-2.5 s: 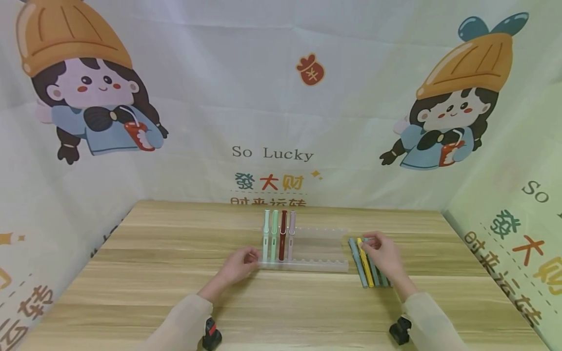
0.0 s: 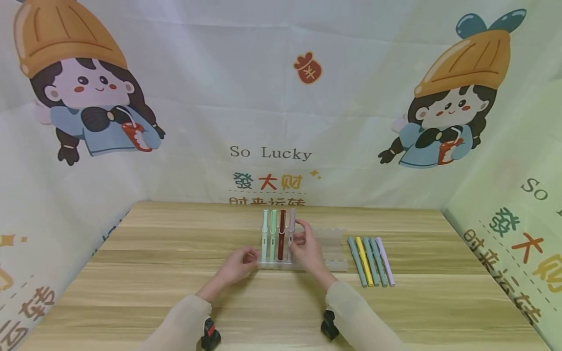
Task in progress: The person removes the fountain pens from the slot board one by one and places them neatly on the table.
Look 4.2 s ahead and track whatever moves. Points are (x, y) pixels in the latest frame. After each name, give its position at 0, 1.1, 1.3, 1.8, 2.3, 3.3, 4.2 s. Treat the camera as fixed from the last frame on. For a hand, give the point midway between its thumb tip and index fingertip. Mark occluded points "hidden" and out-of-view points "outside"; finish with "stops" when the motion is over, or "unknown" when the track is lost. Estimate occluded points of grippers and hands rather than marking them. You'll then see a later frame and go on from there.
dusty pink fountain pen: (292, 233) (329, 234) (337, 234) (358, 241) (379, 248) (394, 260) (393, 261)
right hand: (286, 227) (320, 226) (327, 229) (345, 234) (365, 239) (378, 252) (374, 244)

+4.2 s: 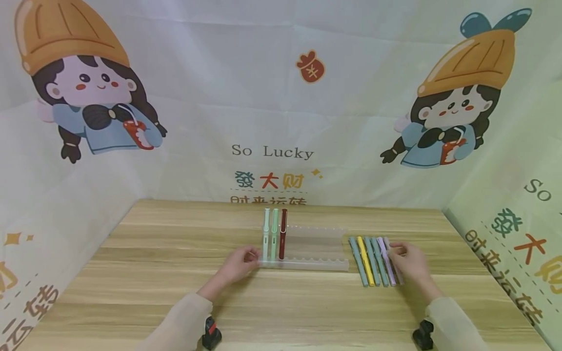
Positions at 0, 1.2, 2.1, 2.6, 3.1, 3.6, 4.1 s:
dark red fountain pen: (283, 234) (283, 234) (283, 234) (283, 234) (283, 234) (289, 229) (306, 228)
right hand: (375, 244) (301, 234) (282, 229) (279, 228) (278, 227) (284, 220) (299, 219)

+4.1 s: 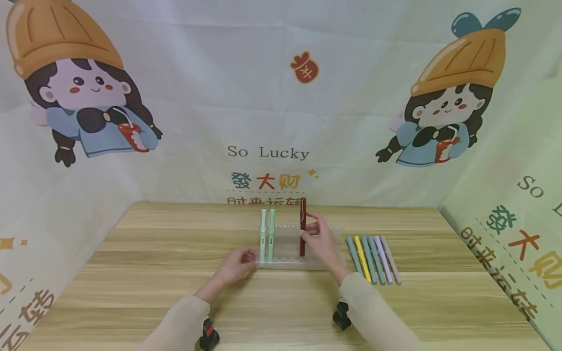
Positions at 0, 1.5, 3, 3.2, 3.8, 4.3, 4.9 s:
dark red fountain pen: (303, 228) (357, 238) (400, 257) stops
right hand: (296, 219) (344, 230) (385, 248) (385, 249) (384, 250) (385, 241) (354, 234)

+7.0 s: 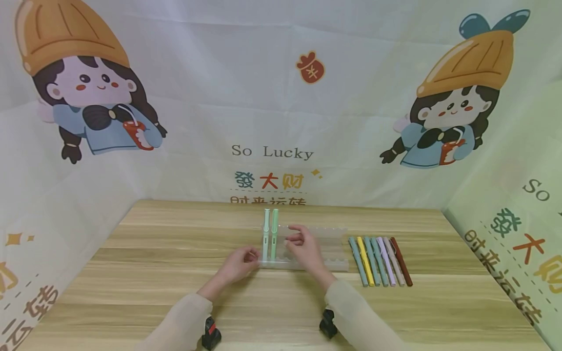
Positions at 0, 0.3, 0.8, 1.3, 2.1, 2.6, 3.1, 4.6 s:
light green fountain pen: (274, 234) (274, 234) (274, 234) (274, 234) (283, 229) (299, 231) (320, 233) (388, 246)
right hand: (280, 230) (276, 229) (271, 228) (269, 228) (279, 222) (293, 223) (311, 225) (373, 235)

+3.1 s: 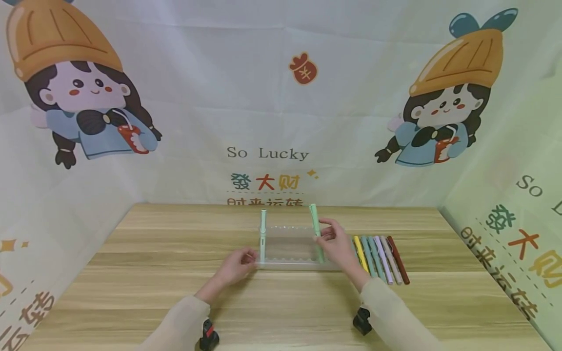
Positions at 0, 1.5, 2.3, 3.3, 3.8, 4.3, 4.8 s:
light green fountain pen: (317, 233) (385, 245) (405, 253) (405, 258) stops
right hand: (308, 225) (370, 235) (390, 245) (389, 248) (387, 240) (361, 236) (339, 233)

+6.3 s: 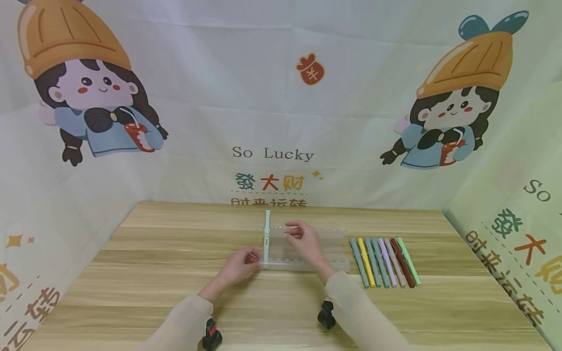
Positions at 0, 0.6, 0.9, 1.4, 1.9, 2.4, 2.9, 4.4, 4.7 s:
pale mint fountain pen: (267, 236) (267, 236) (267, 236) (267, 236) (268, 233) (279, 228) (303, 229) (374, 238) (390, 243)
right hand: (279, 226) (269, 227) (265, 227) (262, 228) (264, 226) (275, 218) (297, 220) (361, 228) (374, 231)

